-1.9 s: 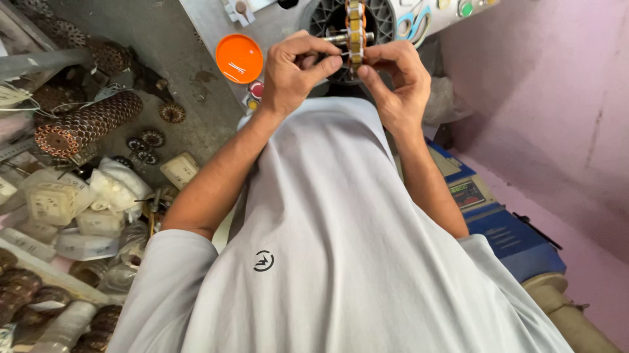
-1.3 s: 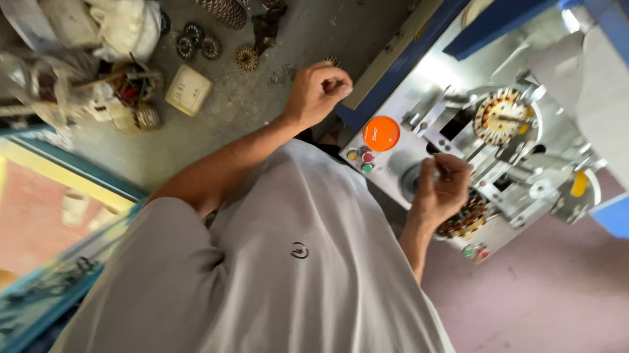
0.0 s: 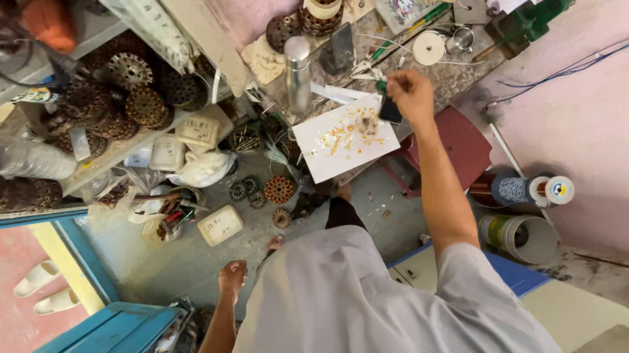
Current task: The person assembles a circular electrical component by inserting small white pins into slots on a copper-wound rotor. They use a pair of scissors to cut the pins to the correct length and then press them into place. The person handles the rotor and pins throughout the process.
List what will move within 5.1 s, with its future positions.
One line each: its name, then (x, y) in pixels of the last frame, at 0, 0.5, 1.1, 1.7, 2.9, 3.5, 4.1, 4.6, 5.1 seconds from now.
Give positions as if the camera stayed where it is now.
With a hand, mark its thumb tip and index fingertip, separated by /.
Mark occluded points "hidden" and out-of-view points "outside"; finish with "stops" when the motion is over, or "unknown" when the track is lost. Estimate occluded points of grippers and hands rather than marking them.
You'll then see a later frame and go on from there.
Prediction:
left hand: (249, 254)/(251, 256) (244, 202)/(245, 207) (237, 213)/(236, 220) (262, 224)/(259, 223) outside outside outside outside outside
right hand: (389, 81)/(389, 77) outside (388, 29)/(392, 24) (410, 63)/(414, 64) outside outside outside outside outside

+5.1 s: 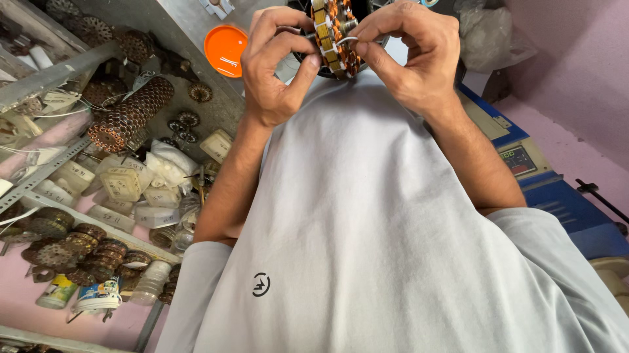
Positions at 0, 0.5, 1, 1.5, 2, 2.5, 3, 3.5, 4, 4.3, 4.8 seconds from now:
copper-wound rotor with metal shaft: (334, 31) (340, 32) (347, 23) (336, 35) (331, 47) (339, 33) (342, 37) (349, 39) (345, 42) (345, 42) (351, 35)
small thin white pin: (346, 40) (387, 18) hidden hidden hidden hidden hidden hidden hidden (466, 14) (369, 32)
left hand: (316, 57)/(311, 53) (306, 55)/(305, 55) (299, 42)/(294, 46) (293, 66)/(279, 22) (345, 57)/(341, 48) (322, 37)/(320, 40) (337, 41)/(322, 26) (341, 47)/(322, 30) (336, 56)/(309, 27) (334, 43)/(323, 17) (324, 41)/(322, 21)
right hand: (358, 41)/(366, 39) (403, 24)/(418, 21) (359, 54)/(353, 45) (315, 67)/(313, 69) (347, 50)/(355, 39) (383, 0)/outside (366, 27)/(364, 21) (382, 32)/(371, 29) outside (460, 7)/(467, 1) (394, 10)/outside

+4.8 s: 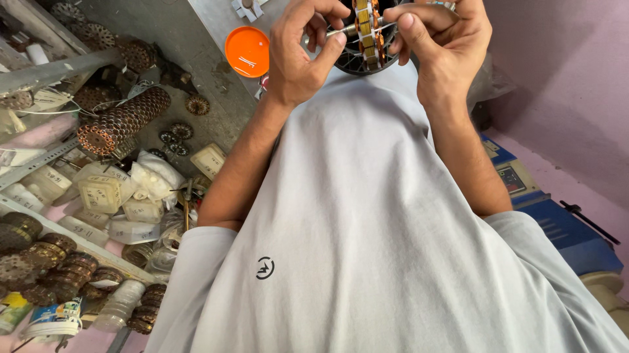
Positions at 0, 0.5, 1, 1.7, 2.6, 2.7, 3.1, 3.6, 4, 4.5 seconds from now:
copper-wound rotor with metal shaft: (368, 27) (354, 23) (355, 24) (357, 27) (354, 30) (352, 33) (358, 34) (358, 34) (358, 34) (359, 27)
small thin white pin: (385, 26) (369, 31) (373, 31) (379, 30) (371, 30) stops
left hand: (340, 35)/(341, 14) (340, 41)/(335, 31) (345, 45)/(338, 41) (361, 54)/(346, 43) (353, 50)/(336, 30) (348, 43)/(330, 21) (391, 26)/outside (388, 34)/(380, 26) (370, 26)/(363, 27) (343, 20)/(337, 22)
right hand: (408, 11)/outside (388, 20)/(402, 10) (388, 21)/(388, 16) (376, 30)/(381, 20) (381, 26)/(386, 16) (396, 15)/(408, 4) (411, 60)/(418, 61) (403, 69)/(406, 65) (380, 37)/(389, 26) (398, 19)/(406, 20)

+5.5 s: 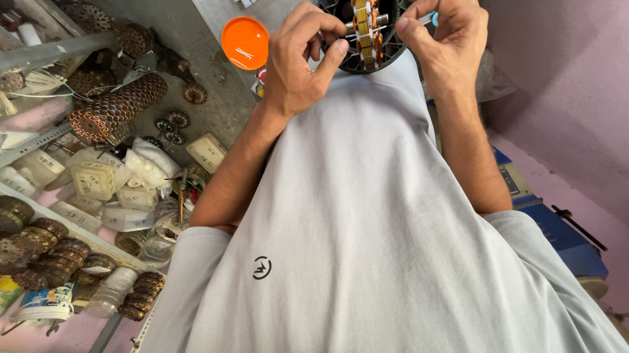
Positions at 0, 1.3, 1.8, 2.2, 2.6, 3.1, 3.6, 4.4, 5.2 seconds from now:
copper-wound rotor with metal shaft: (367, 27) (366, 22) (364, 23) (371, 23) (369, 22) (372, 26) (376, 24) (372, 31) (375, 18)
small thin white pin: (375, 29) (368, 29) (369, 28) (379, 29) (375, 28) (362, 35) (356, 33) (352, 47) hidden
left hand: (343, 41)/(339, 35) (347, 38)/(341, 36) (345, 37)/(337, 37) (317, 38)/(313, 44) (348, 39)/(347, 21) (346, 41)/(343, 34) (344, 39)/(339, 31) (269, 41)/(265, 41) (369, 11)/(356, 3)
right hand: (400, 21)/(407, 25) (384, 27)/(409, 9) (382, 24)/(393, 16) (386, 35)/(407, 6) (387, 30)/(392, 23) (386, 26)/(395, 21) (384, 49)/(390, 24) (432, 7)/outside (375, 68)/(387, 36)

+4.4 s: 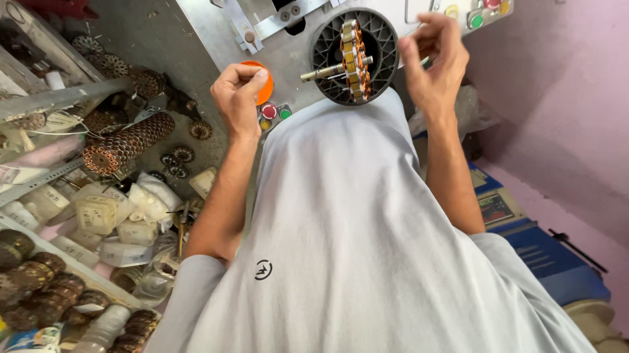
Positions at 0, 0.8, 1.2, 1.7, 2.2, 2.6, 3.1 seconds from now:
copper-wound rotor with metal shaft: (354, 62) (353, 49) (341, 44) (351, 32) (353, 26) stops
left hand: (266, 71)/(262, 71) (346, 42)/(336, 36) (353, 45)/(348, 28) (346, 71)/(343, 46) (348, 53)/(344, 46) (350, 54)/(348, 43) (354, 51)/(350, 46)
right hand: (402, 41)/(420, 20) (357, 90)/(366, 64) (363, 101)/(371, 98) (363, 68)/(349, 61) (363, 50)/(357, 51) (368, 50)/(359, 47) (370, 51)/(358, 48)

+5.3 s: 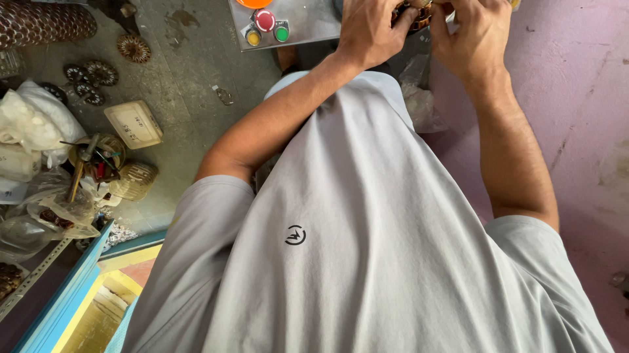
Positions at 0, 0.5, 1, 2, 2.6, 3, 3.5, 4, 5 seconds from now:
copper-wound rotor with metal shaft: (415, 6) (416, 6) outside outside outside outside outside outside (424, 16)
left hand: (414, 12)/(413, 5) (414, 14)/(414, 7) (416, 16)/(417, 10) (418, 20)/(417, 14) (418, 19)/(420, 14) (417, 19)/(419, 13) (417, 15)/(416, 11) (431, 46)/(447, 32) (429, 68)/(431, 62)
right hand: (443, 11)/(437, 8) (433, 14)/(436, 12) (437, 30)/(434, 26) (438, 27)/(435, 22) (440, 29)/(438, 29) (437, 32)/(436, 30) (448, 35)/(446, 37) (436, 53)/(441, 49) (440, 67)/(446, 63)

